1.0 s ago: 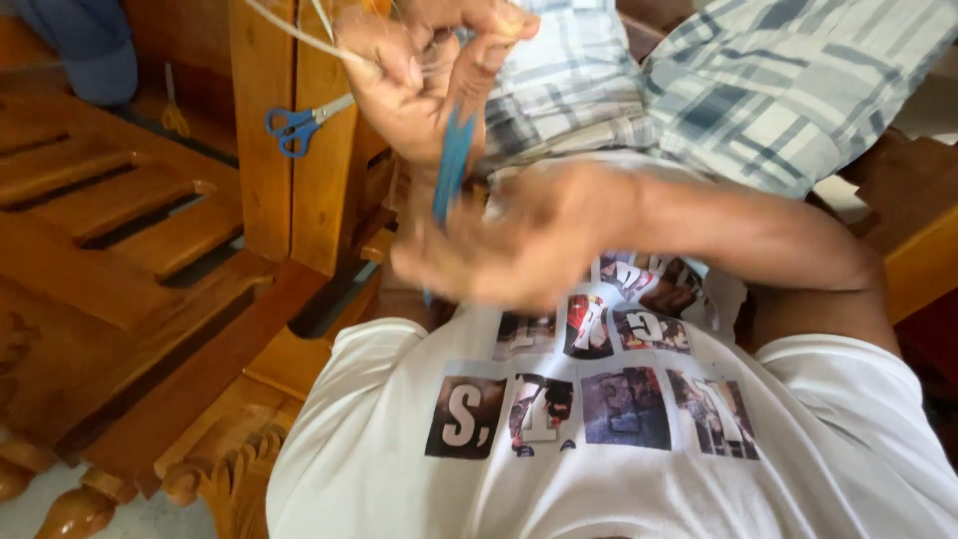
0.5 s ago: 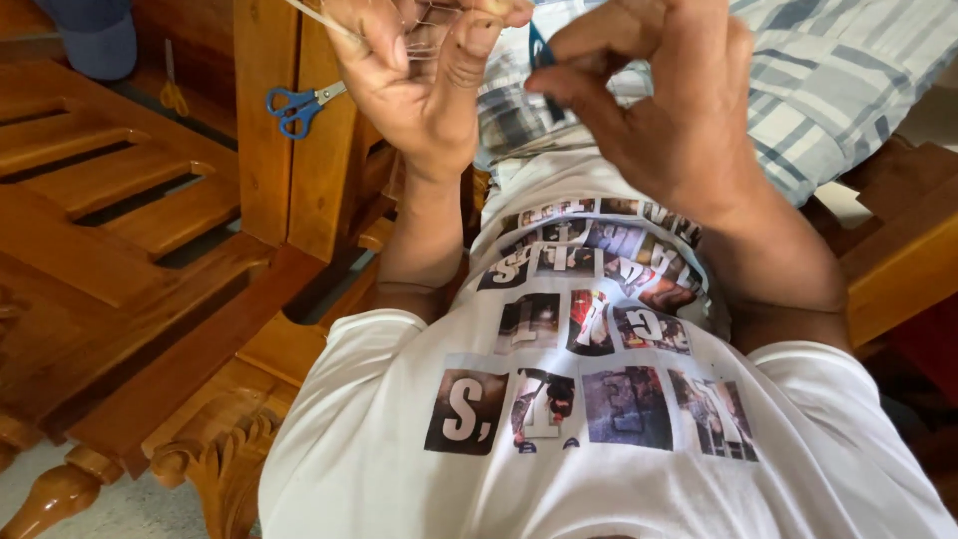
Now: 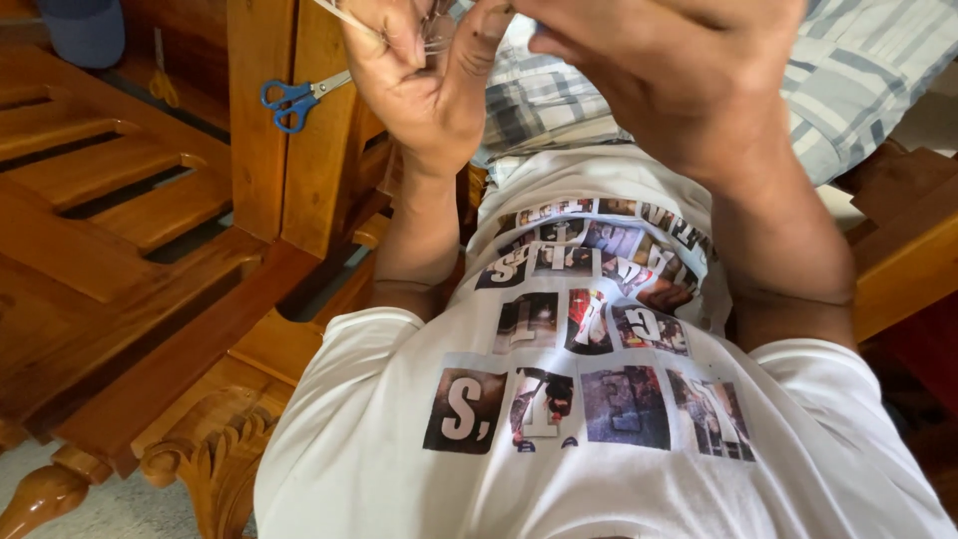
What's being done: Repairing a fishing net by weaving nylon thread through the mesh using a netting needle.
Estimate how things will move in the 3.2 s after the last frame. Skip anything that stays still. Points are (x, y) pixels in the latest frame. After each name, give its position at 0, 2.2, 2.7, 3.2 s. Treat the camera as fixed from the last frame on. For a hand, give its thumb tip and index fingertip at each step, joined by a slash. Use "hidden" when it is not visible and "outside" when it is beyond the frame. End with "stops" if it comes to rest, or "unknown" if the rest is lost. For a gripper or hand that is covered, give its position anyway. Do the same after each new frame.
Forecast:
nylon fishing net with white edge cord: (352, 12) hidden hidden (315, 44)
left hand: (486, 8)/(416, 49) (451, 22)/(406, 31) (464, 39)/(410, 30) (463, 56)/(414, 59)

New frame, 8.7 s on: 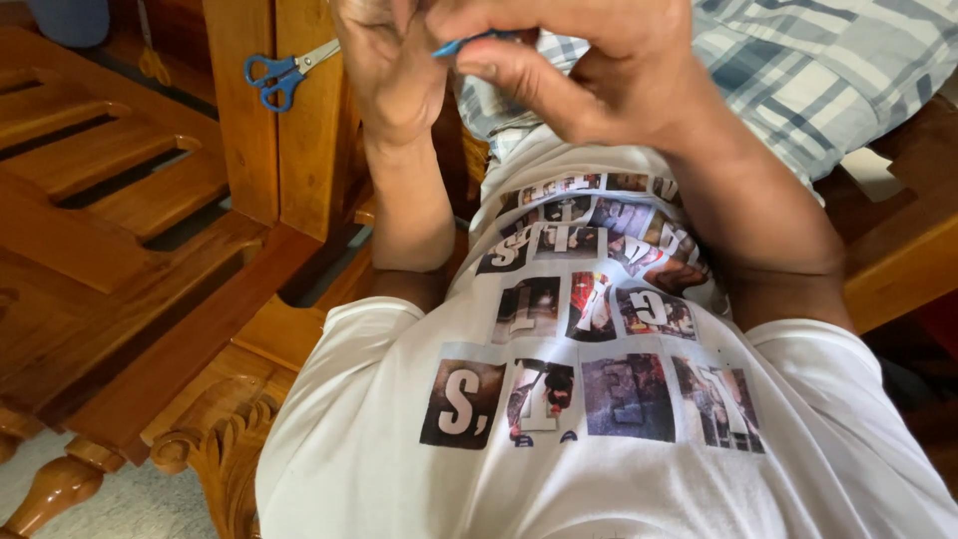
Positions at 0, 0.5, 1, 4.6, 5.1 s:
blue netting needle: (486, 37) (594, 16) (593, 145) hidden hidden
nylon fishing net with white edge cord: hidden hidden (306, 40) hidden (327, 14)
right hand: (461, 59)/(450, 39) (570, 45)/outside (535, 105)/(498, 114) (519, 128)/(441, 154) unknown

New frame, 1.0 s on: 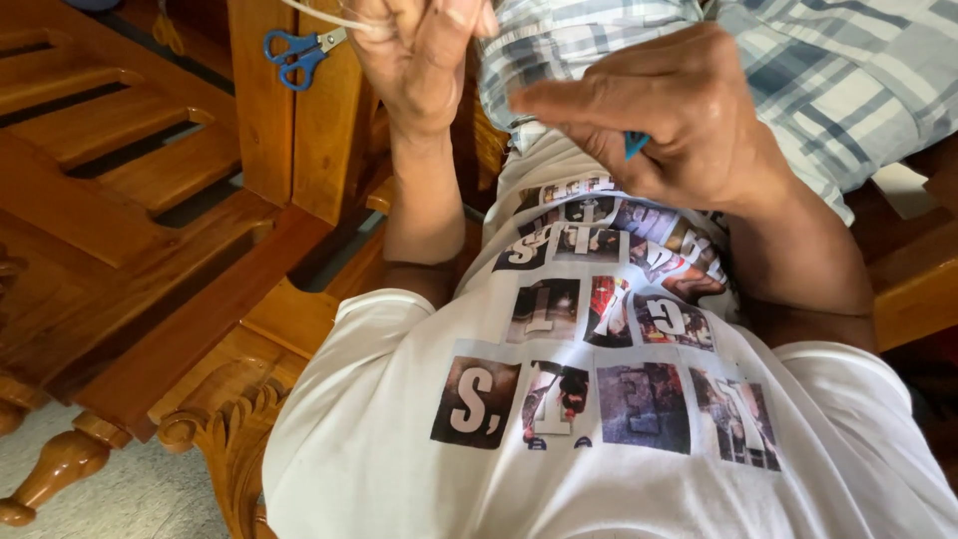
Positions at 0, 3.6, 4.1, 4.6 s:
blue netting needle: (635, 142) hidden hidden outside
nylon fishing net with white edge cord: (337, 12) hidden outside outside
right hand: (576, 96)/(536, 103) (558, 120)/(479, 143) unknown

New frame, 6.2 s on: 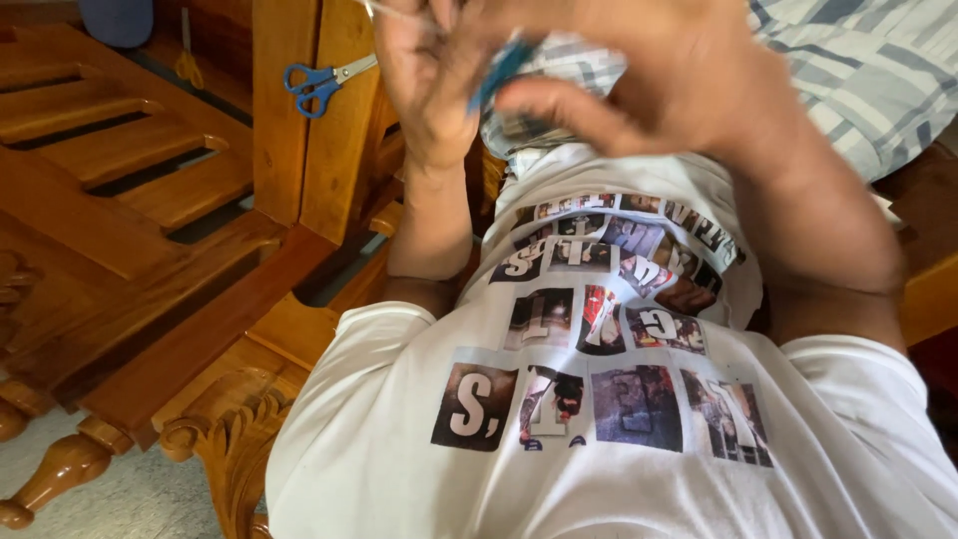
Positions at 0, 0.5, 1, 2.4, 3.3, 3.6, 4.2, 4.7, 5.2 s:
blue netting needle: (506, 66) (533, 114) (554, 152) hidden (598, 40) (595, 38) (534, 16) (557, 34) (578, 50)
nylon fishing net with white edge cord: (392, 9) (325, 33) (345, 40) (344, 34) (336, 9) (338, 6) outside outside outside
left hand: (478, 42)/outside (479, 25)/(430, 57) (503, 34)/(462, 60) (527, 74)/(489, 77) (501, 56)/(487, 80) (497, 49)/(480, 73) (511, 53)/(484, 52) outside outside/(420, 13)
right hand: (492, 118)/(477, 47) (649, 112)/(629, 92) (533, 114)/(528, 86) (497, 364)/(506, 329) (586, 33)/(599, 21) (599, 23)/(598, 17) (514, 77)/outside (471, 160)/(554, 159) (568, 67)/outside

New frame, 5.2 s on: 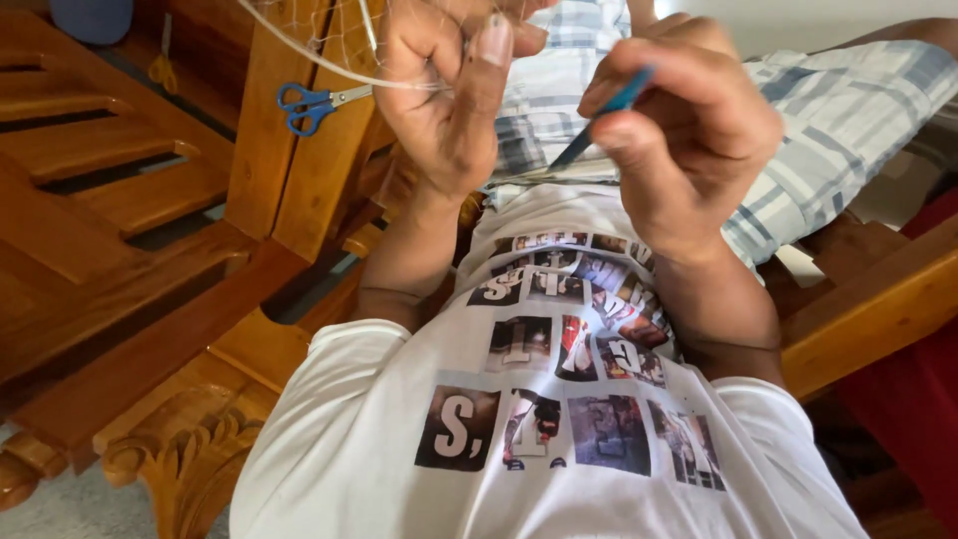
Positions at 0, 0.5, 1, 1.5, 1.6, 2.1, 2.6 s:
blue netting needle: (603, 115) (548, 143) (559, 153) (562, 123) (563, 94) (623, 24) (672, 306)
nylon fishing net with white edge cord: (329, 36) (340, 54) (347, 56) (357, 26) (362, 5) outside (388, 11)
left hand: (490, 40)/(466, 68) (510, 57)/(481, 86) (514, 68)/(495, 97) (522, 31)/(497, 65) (523, 9)/(495, 48) outside/(502, 16) (539, 29)/(510, 61)
right hand: (594, 128)/(612, 52) (524, 132)/(572, 72) (546, 136)/(581, 42) (549, 73)/outside (551, 39)/(581, 12) outside (671, 181)/(649, 219)

